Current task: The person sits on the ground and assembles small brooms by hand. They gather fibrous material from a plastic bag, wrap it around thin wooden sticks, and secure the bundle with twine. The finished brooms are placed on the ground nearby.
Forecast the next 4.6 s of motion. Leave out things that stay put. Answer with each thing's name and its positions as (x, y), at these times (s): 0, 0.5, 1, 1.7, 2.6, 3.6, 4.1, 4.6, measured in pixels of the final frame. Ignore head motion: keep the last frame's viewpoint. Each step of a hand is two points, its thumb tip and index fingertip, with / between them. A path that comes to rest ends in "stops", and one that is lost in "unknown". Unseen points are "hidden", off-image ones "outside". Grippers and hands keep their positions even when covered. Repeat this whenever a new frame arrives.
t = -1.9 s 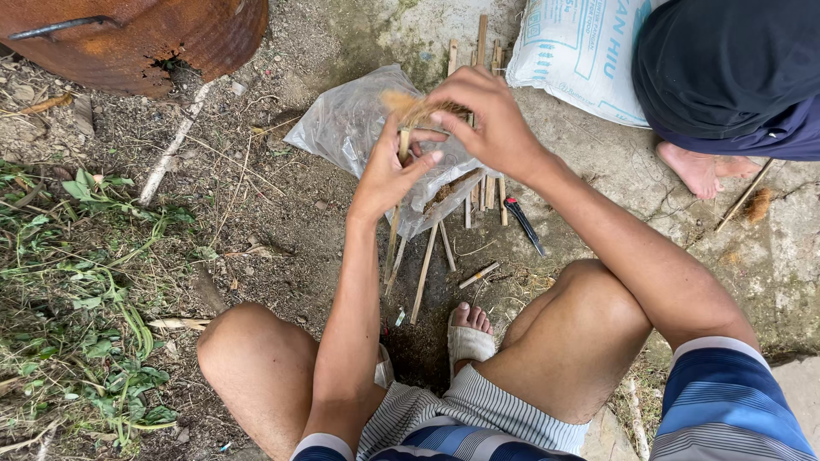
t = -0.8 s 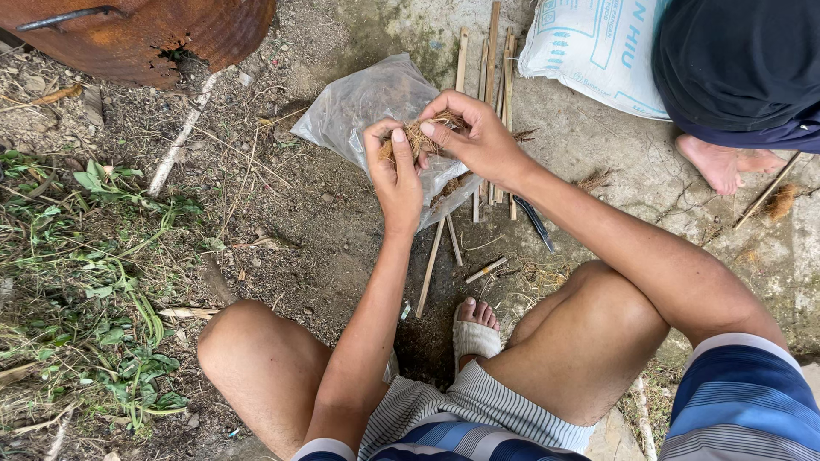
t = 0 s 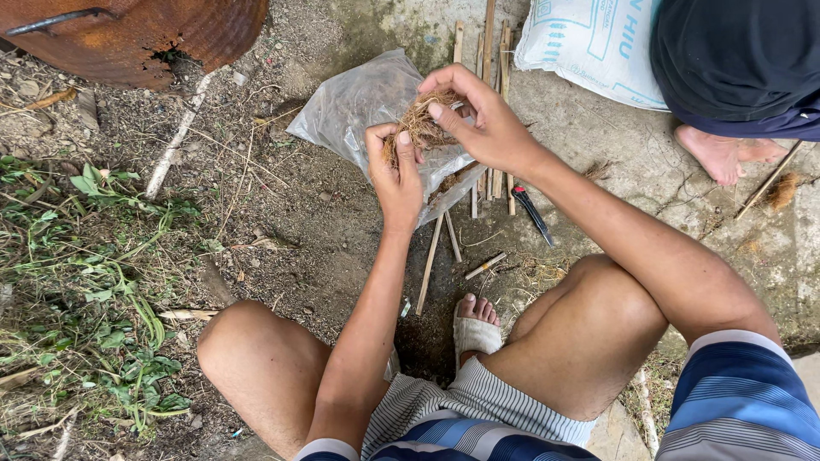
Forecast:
thin wooden stick: hidden (384, 143) (325, 221) (372, 224) (274, 192) (303, 89) (306, 156) (291, 163)
clear plastic bag of fiber: (378, 128) (378, 128) (378, 128) (393, 125) (407, 122) (384, 78) (384, 70) (373, 79)
long brown fiber tuft: (423, 118) (435, 76) (486, 81) (548, 206) (532, 193) stops
left hand: (405, 134)/(402, 134) (406, 128)/(386, 109) (390, 155)/(385, 144) (420, 156)/(407, 140) (353, 148)/(352, 120) (307, 87)/(320, 71) (362, 127)/(379, 67) (338, 130)/(354, 71)
right hand: (428, 111)/(421, 90) (451, 77)/(451, 66) (499, 56)/(500, 45) (554, 196)/(549, 188) (431, 161)/(398, 116) unknown

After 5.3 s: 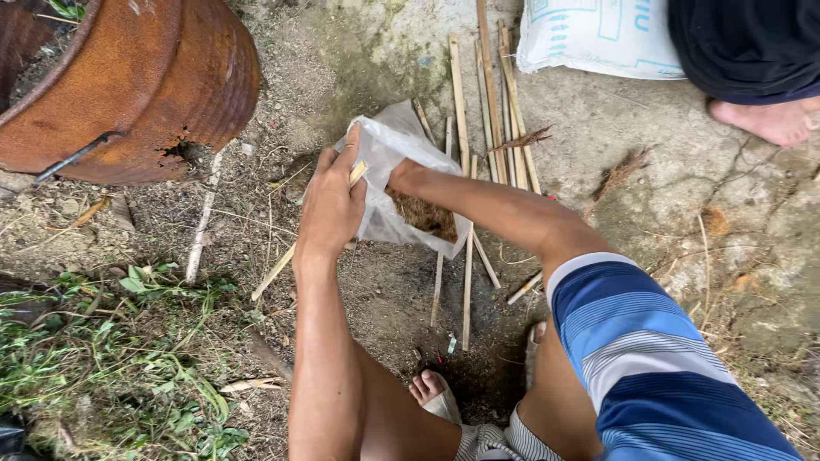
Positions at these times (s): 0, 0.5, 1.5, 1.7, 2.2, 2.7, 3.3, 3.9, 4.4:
thin wooden stick: (309, 232) (329, 216) (302, 205) (299, 195) (343, 203) (330, 223) (335, 225) (312, 224) (330, 231)
clear plastic bag of fiber: (400, 182) (418, 216) (428, 198) (413, 175) (398, 169) (389, 159) stops
left hand: (360, 183)/(357, 125) (363, 177)/(372, 160) (351, 132)/(357, 133) (323, 112)/(332, 112) (427, 117)/(396, 102) (399, 167)/(402, 143) (414, 168)/(418, 136) (400, 173)/(415, 157) (403, 181)/(419, 164)
right hand: (352, 165)/(341, 148) (389, 199)/(373, 182) (442, 203)/(429, 184) (458, 200)/(447, 184) (465, 220)/(449, 215) (486, 225)/(440, 228) (483, 201)/(455, 182) (486, 188)/(458, 153) (461, 203)/(452, 154)

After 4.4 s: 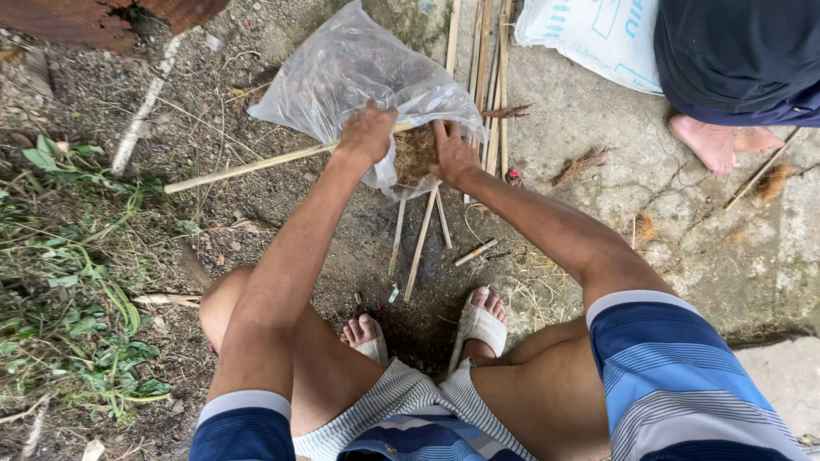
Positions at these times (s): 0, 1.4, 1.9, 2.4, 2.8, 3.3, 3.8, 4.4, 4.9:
thin wooden stick: (288, 158) hidden hidden (360, 70) (308, 159) (280, 164) (298, 170) (329, 173) (331, 174)
clear plastic bag of fiber: (369, 100) hidden (420, 86) (398, 84) (365, 93) (369, 98) (373, 95) (367, 98) (367, 98)
right hand: (429, 163)/(431, 111) (393, 99)/(399, 75) (348, 58)/(351, 34) (340, 58)/(339, 35) (470, 133)/(472, 119) (424, 145)/(434, 131) (430, 148)/(437, 130) (420, 135)/(420, 125) (426, 143)/(432, 130)

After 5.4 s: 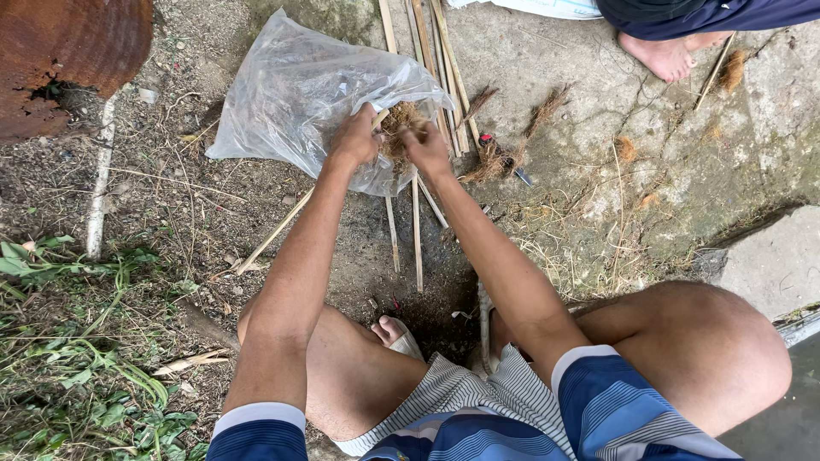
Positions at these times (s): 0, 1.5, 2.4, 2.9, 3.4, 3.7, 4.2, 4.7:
thin wooden stick: (311, 192) (332, 190) (318, 181) (295, 183) (319, 182) (340, 183) (364, 141) (347, 174)
tangled brown fiber clump: (402, 128) (415, 129) (417, 123) (433, 73) (418, 40) (401, 59) (375, 79) (358, 75)
left hand: (390, 134)/(383, 114) (402, 127)/(402, 93) (384, 109)/(379, 105) (364, 105)/(358, 99) (396, 110)/(371, 76) (421, 110)/(408, 108) (399, 95)/(400, 95) (357, 126)/(360, 118)
right hand: (391, 115)/(394, 117) (409, 123)/(417, 99) (422, 102)/(433, 79) (427, 64)/(438, 37) (415, 51)/(429, 1) (410, 72)/(402, 40) (396, 93)/(382, 76) (369, 87)/(366, 75)

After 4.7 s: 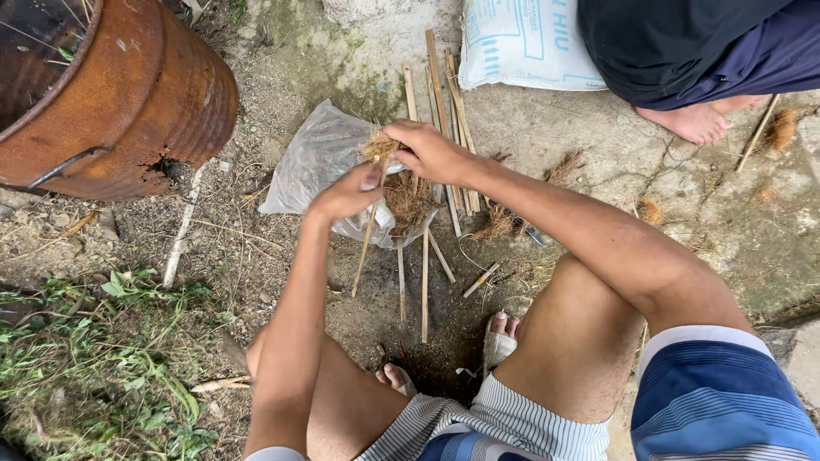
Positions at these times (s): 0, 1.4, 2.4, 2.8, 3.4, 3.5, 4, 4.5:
thin wooden stick: (369, 228) hidden hidden hidden hidden hidden hidden (331, 242)
tangled brown fiber clump: (381, 147) (384, 139) (391, 142) (392, 143) (387, 136) (387, 137) (397, 138) (397, 164)
left hand: (380, 187)/(384, 181) (377, 142)/(377, 121) (377, 138)/(382, 130) (377, 133)/(380, 135) (386, 132)/(384, 120) (395, 133)/(384, 118) (405, 133)/(388, 125) (408, 167)/(394, 156)
right hand: (387, 157)/(385, 148) (395, 142)/(386, 127) (396, 136)/(396, 134) (397, 131)/(396, 130) (399, 140)/(397, 137) (399, 141)/(396, 137) (406, 141)/(406, 140) (432, 162)/(405, 144)

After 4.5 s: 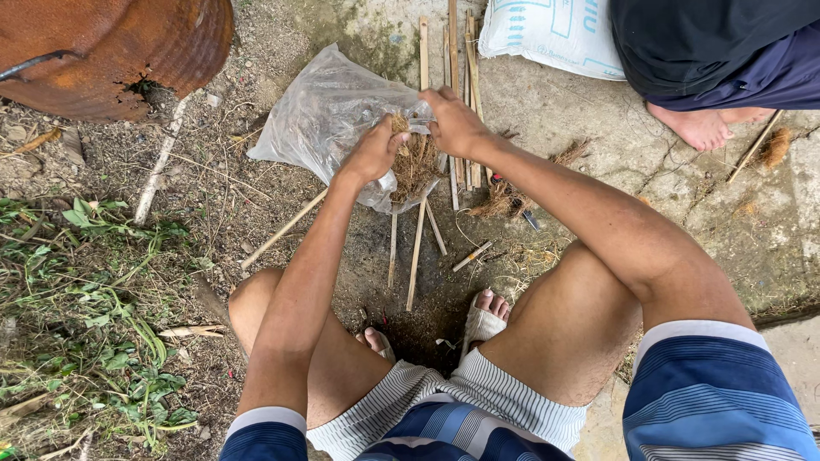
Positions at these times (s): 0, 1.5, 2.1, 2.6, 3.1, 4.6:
thin wooden stick: (320, 199) (343, 196) (342, 195) (357, 201) (370, 207) (316, 181)
clear plastic bag of fiber: (341, 128) (341, 128) (341, 128) (341, 128) (341, 128) (358, 117)
tangled brown fiber clump: (400, 125) (416, 139) (416, 138) (423, 134) (428, 128) hidden
left hand: (411, 130)/(397, 116) (417, 158)/(422, 123) (435, 143)/(431, 138) (428, 149)/(417, 114) (400, 183)/(407, 181) (352, 163)/(334, 150)
right hand: (436, 129)/(411, 105) (421, 140)/(424, 137) (415, 136)/(418, 135) (415, 138)/(412, 125) (429, 123)/(430, 118) (358, 155)/(347, 141)

